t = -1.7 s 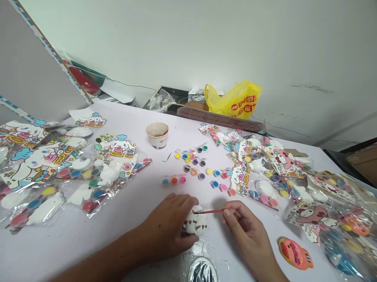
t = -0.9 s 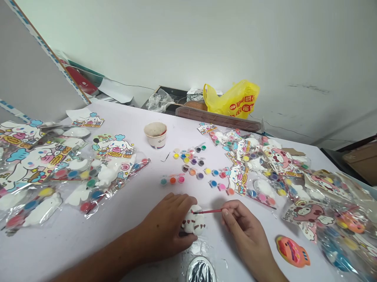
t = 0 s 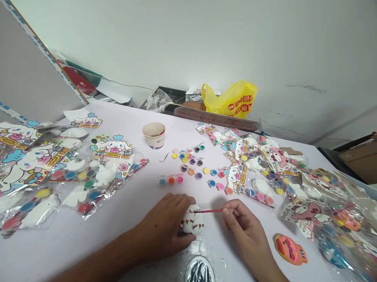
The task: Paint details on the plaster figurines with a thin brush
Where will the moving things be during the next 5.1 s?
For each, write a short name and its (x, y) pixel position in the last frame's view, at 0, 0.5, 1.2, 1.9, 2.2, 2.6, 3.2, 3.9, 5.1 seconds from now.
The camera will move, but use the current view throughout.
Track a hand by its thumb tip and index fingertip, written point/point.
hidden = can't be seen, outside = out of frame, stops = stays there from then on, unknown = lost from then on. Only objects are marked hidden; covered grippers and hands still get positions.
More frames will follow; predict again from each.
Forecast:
thin red paintbrush: (214, 211) (264, 179) (232, 172) (236, 173) (232, 172) (234, 173) (246, 176) (214, 209) (212, 209)
right hand: (223, 207)/(221, 217) (275, 180)/(275, 189) (237, 170)/(242, 179) (242, 169)/(247, 179) (237, 171)/(240, 180) (238, 171)/(241, 179) (255, 173)/(259, 187) (224, 205)/(221, 214) (223, 207)/(219, 211)

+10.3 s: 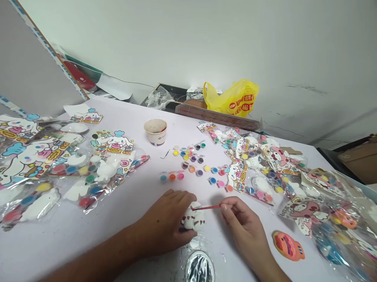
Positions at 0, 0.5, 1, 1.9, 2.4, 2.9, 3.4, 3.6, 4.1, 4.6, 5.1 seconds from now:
right hand: (223, 204)/(221, 214) (222, 204)/(220, 213) (222, 204)/(220, 212) (227, 204)/(223, 211) (225, 204)/(222, 211) (227, 204)/(226, 214) (228, 204)/(228, 216) stops

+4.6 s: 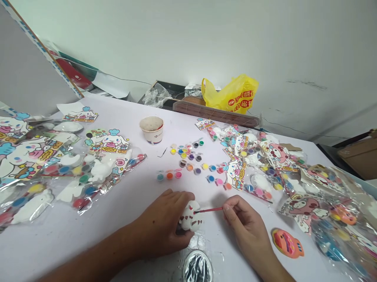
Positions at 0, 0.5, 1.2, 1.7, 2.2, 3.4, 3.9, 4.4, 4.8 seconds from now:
right hand: (225, 204)/(225, 217) (225, 204)/(226, 216) (223, 205)/(223, 217) (223, 205)/(224, 216) (223, 207)/(223, 217) (224, 212)/(223, 220) (225, 211)/(224, 220) (229, 207)/(229, 218) (227, 210)/(227, 221)

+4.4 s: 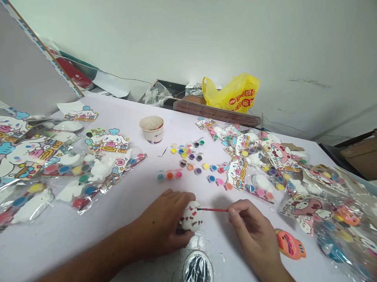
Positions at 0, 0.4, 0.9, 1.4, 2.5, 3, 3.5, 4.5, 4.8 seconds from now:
thin red paintbrush: (219, 210) (217, 213) (219, 214) (220, 216) (222, 218) (220, 218) (219, 216) (221, 214) (219, 218)
left hand: (186, 232)/(196, 208) (186, 231)/(198, 207) (185, 231)/(202, 209) (182, 233)/(204, 210) (180, 237)/(207, 217) (179, 236)/(207, 217) (181, 236)/(205, 213) (184, 234)/(200, 209) (185, 235)/(199, 211)
right hand: (230, 208)/(229, 219) (228, 211)/(228, 221) (229, 211)/(231, 223) (230, 211)/(234, 224) (231, 212)/(236, 226) (229, 212)/(233, 226) (228, 209)/(232, 223) (231, 207)/(235, 226) (230, 211)/(234, 229)

